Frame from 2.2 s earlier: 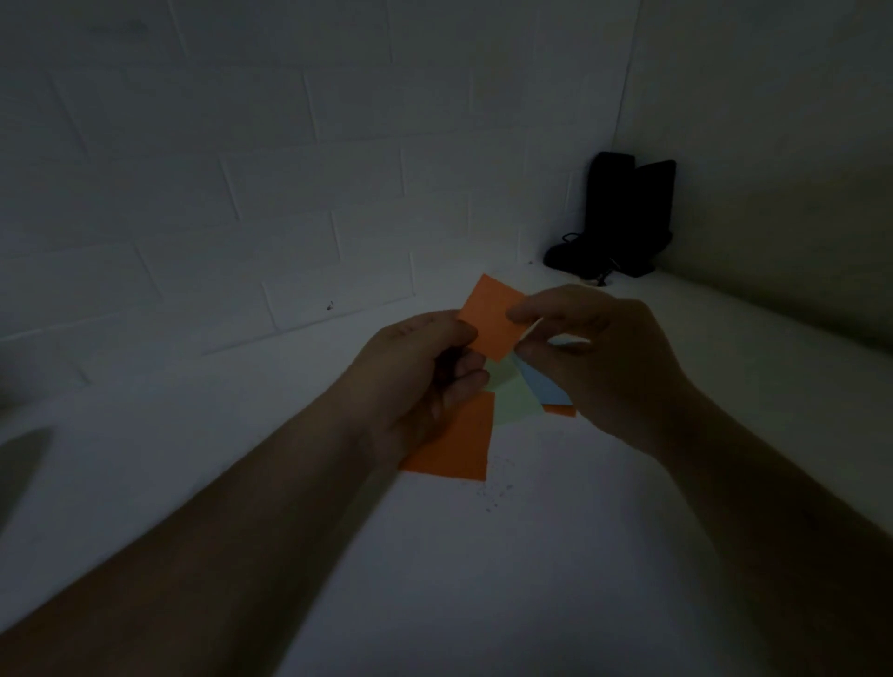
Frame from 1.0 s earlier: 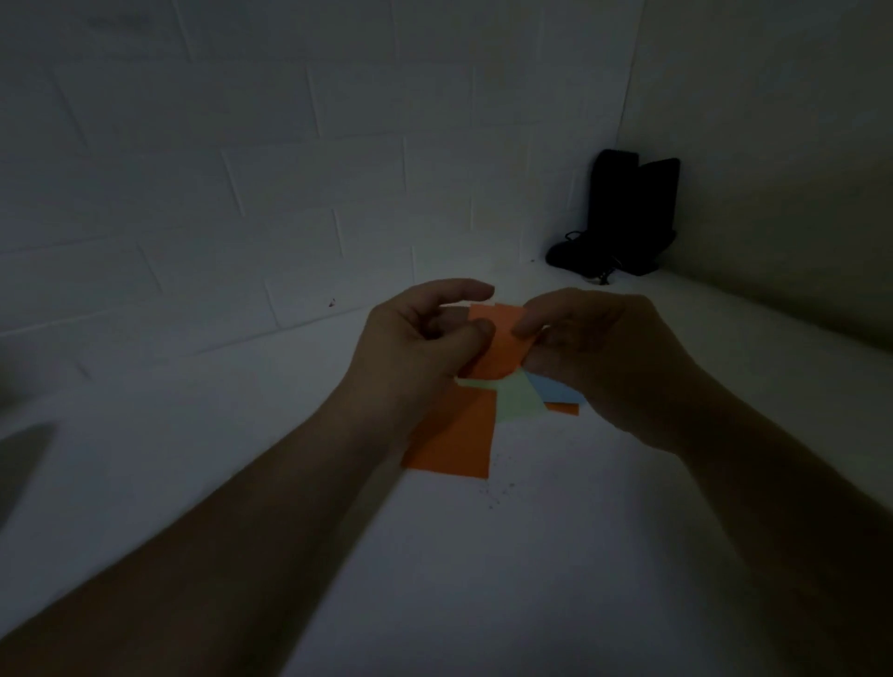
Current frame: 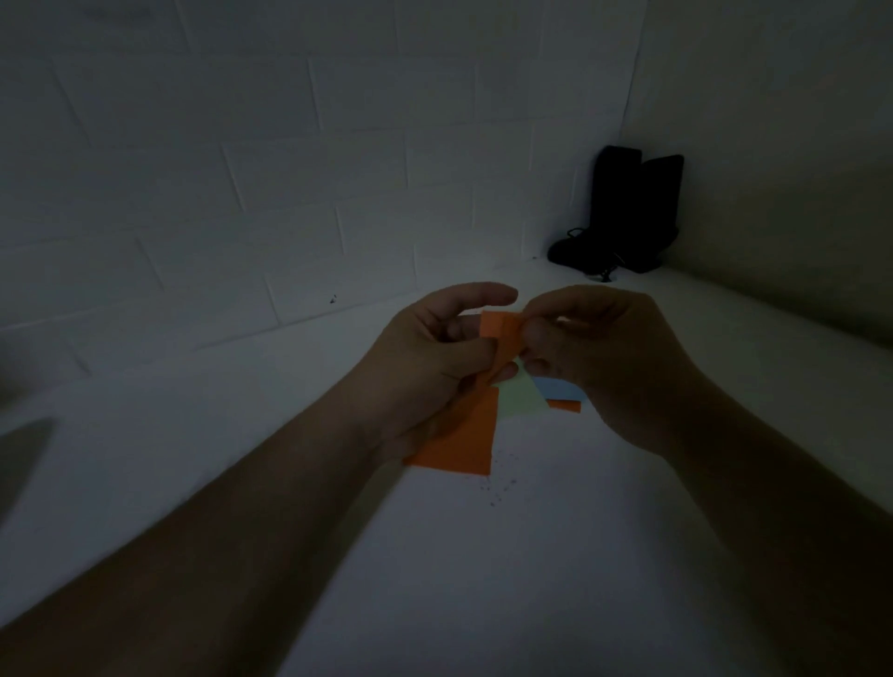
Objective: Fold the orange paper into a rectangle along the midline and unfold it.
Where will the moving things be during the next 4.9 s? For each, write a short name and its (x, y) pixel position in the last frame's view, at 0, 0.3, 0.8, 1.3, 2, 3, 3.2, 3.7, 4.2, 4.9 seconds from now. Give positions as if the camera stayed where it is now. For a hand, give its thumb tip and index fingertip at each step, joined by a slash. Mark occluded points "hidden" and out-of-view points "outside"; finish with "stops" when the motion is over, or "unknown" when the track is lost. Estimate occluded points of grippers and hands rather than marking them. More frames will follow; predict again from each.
orange paper folded into a triangle: (502, 339) (510, 343) (518, 350) (509, 348) (510, 342) (508, 333) (512, 334) (508, 329) (505, 317) (496, 312)
left hand: (494, 358)/(518, 307) (497, 360)/(520, 315) (499, 334)/(507, 318) (492, 335)/(498, 321) (491, 331)/(494, 315) (485, 320)/(485, 305) (492, 324)/(493, 310) (489, 316)/(487, 301) (484, 311)/(482, 298) (473, 308)/(468, 294)
right hand: (523, 330)/(519, 318) (520, 328)/(528, 314) (526, 326)/(536, 313) (541, 328)/(539, 315) (552, 321)/(576, 258) (524, 325)/(555, 265) (507, 326)/(543, 267) (511, 330)/(545, 272) (509, 332)/(545, 275) (490, 346)/(532, 277)

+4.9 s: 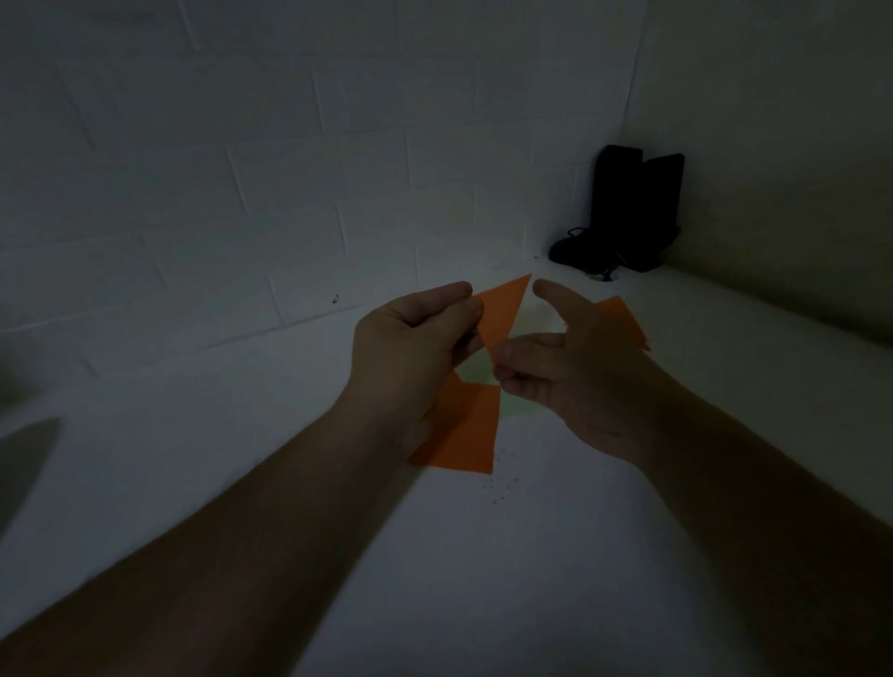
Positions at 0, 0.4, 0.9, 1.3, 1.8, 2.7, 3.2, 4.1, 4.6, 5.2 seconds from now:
orange paper folded into a triangle: (498, 311) (498, 309) (500, 311) (510, 319) (524, 307) (523, 311) (521, 313) (504, 341) (503, 347) (517, 364)
left hand: (475, 307)/(470, 293) (474, 303)/(468, 289) (477, 306)/(472, 291) (487, 313)/(486, 295) (517, 334)/(500, 289) (514, 338)/(496, 291) (512, 339)/(494, 292) (492, 320)/(507, 323) (492, 318)/(495, 342) (495, 333)/(501, 339)
right hand: (492, 345)/(533, 277) (487, 359)/(523, 283) (507, 338)/(540, 277) (511, 346)/(538, 281) (527, 334)/(549, 275) (547, 311)/(569, 273) (558, 295)/(581, 265) (522, 340)/(523, 333) (512, 350)/(520, 353) (515, 337)/(514, 352)

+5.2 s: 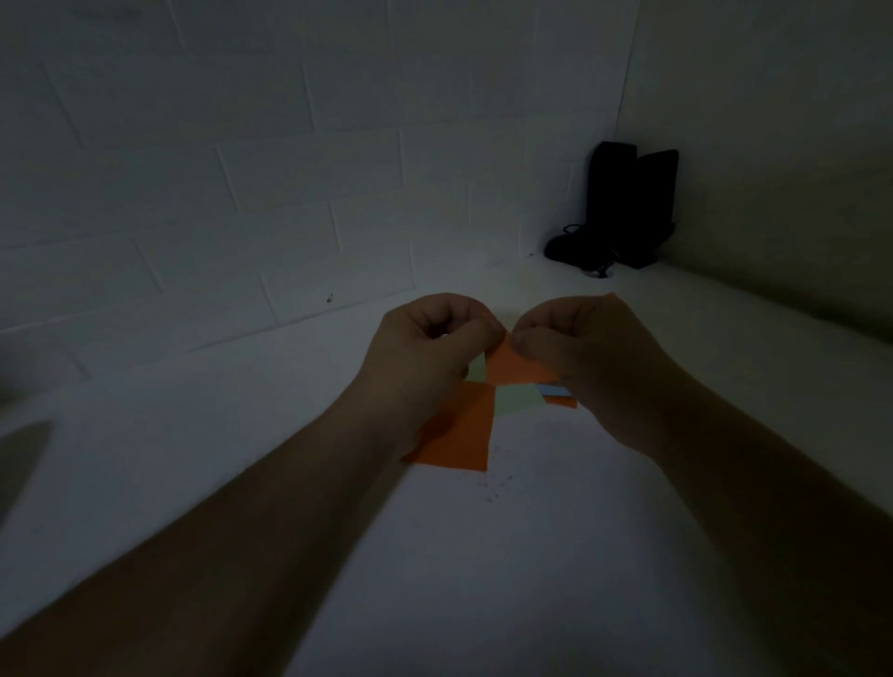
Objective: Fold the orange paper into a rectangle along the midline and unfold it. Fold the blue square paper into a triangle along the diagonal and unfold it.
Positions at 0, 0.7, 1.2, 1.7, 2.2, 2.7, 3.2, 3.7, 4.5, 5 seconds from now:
orange paper folded into a triangle: (511, 362) (512, 359) (497, 350) (486, 339) (477, 327) (495, 316) (503, 352) (607, 313) stops
blue square paper: (554, 391) (554, 391) (554, 391) (554, 391) (554, 391) (554, 391) (554, 391) (554, 391) (531, 371) (533, 366)
orange square paper: (456, 427) (456, 427) (456, 427) (456, 427) (456, 427) (456, 427) (456, 427) (456, 427) (416, 448) (411, 451)
pale green paper: (516, 398) (516, 398) (516, 398) (516, 398) (516, 398) (516, 398) (516, 398) (516, 398) (479, 365) (468, 376)
left hand: (488, 330)/(495, 336) (481, 307)/(494, 325) (488, 312)/(482, 352) (485, 324)/(491, 351) (482, 315)/(479, 345) (485, 329)/(478, 315) (482, 341)/(498, 320) (471, 353)/(479, 345) (490, 399)/(472, 399) (483, 411)/(468, 362)
right hand: (509, 334)/(508, 349) (514, 331)/(514, 350) (507, 337)/(506, 350) (505, 336)/(503, 343) (512, 341)/(508, 353) (543, 321)/(540, 343) (540, 390)/(516, 373) (632, 331)/(631, 324) (526, 374)/(550, 345) (519, 353)/(536, 351)

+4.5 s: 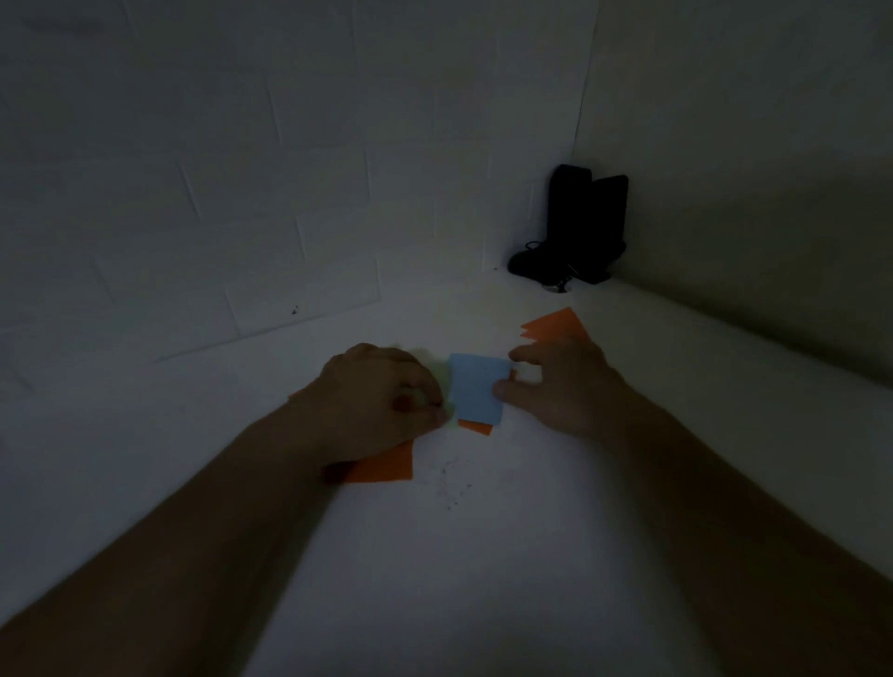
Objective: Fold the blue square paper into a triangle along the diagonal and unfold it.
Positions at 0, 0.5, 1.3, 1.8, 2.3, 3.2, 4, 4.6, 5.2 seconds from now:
blue square paper: (479, 388) (477, 385) (444, 293) (466, 290) (427, 296) (383, 320) (420, 313) (435, 309) (465, 294)
orange square paper: (377, 459) (372, 462) (358, 447) stops
pale green paper: (437, 380) (429, 389) (404, 406) stops
orange square paper: (293, 398) (291, 397) (268, 387) stops
left hand: (451, 411)/(435, 410) (444, 422)/(432, 374) (440, 350)/(446, 346) (435, 336)/(443, 342) (425, 336)/(434, 341) (447, 366)/(451, 358) (417, 333)/(419, 310) (435, 355)/(434, 312) (452, 331)/(457, 329)
right hand: (487, 386)/(510, 357) (480, 365)/(496, 364) (503, 318)/(509, 326) (513, 306)/(538, 330) (508, 348)/(485, 272) (456, 345)/(444, 341) (469, 371)/(452, 339) (466, 365)/(464, 348) (489, 324)/(508, 314)

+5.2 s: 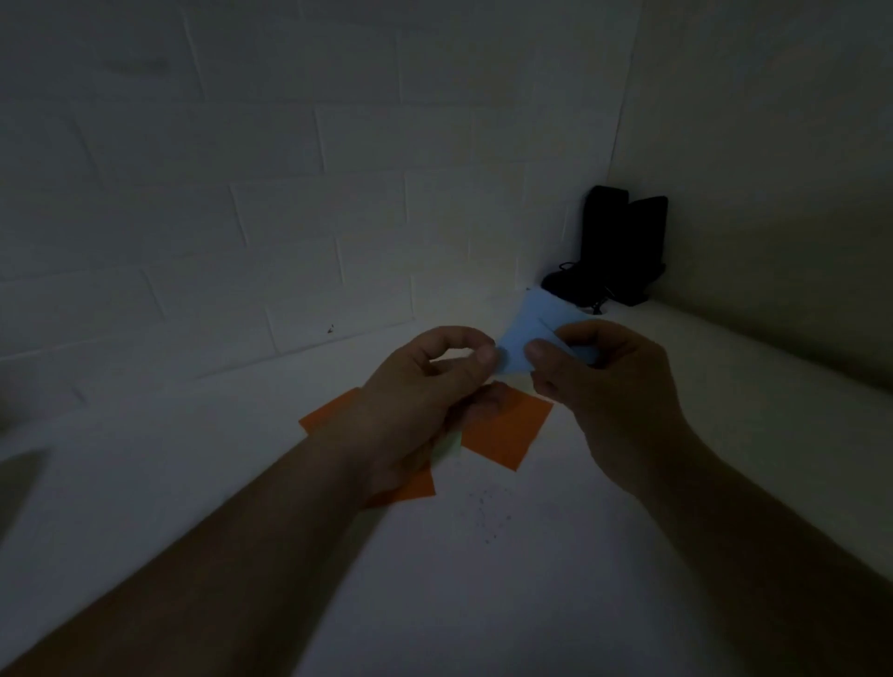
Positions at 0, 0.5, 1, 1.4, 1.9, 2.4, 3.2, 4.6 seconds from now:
blue square paper: (541, 332) (518, 350) (531, 408) (528, 416) (528, 410) (531, 410) (530, 392) (532, 392)
left hand: (494, 357)/(497, 354) (483, 369)/(473, 336) (487, 386)/(496, 348) (478, 366)/(482, 359) (474, 370)/(467, 361) (475, 365)/(482, 356) (468, 361)/(466, 338) (464, 365)/(473, 356)
right hand: (530, 349)/(550, 339) (510, 375)/(546, 305) (511, 396)/(522, 369) (510, 385)/(515, 375) (508, 382)/(508, 358) (517, 378)/(516, 364) (528, 364)/(524, 354) (529, 357)/(523, 353)

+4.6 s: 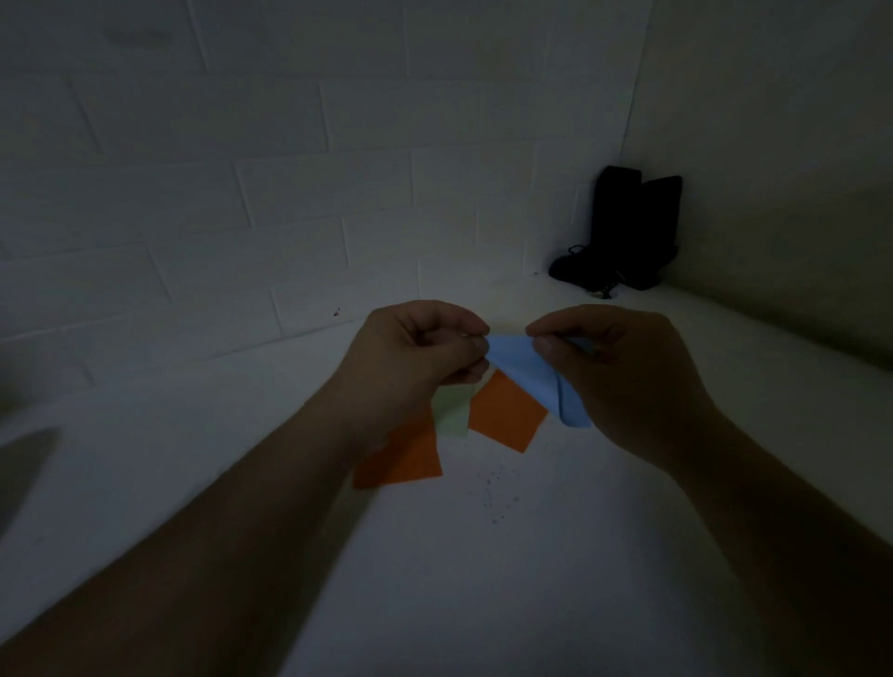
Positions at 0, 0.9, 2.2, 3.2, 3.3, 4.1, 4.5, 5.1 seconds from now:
left hand: (472, 346)/(482, 336) (495, 346)/(481, 304) (525, 375)/(503, 322) (540, 402)/(521, 334) (543, 412)/(525, 341) (534, 408)/(545, 372) (520, 379)/(525, 350) (492, 344)/(490, 322)
right hand: (539, 338)/(533, 333) (538, 331)/(541, 318) (544, 323)/(553, 280) (554, 316)/(565, 273) (554, 315)/(567, 273) (546, 322)/(558, 277) (539, 328)/(547, 284) (536, 332)/(547, 284)

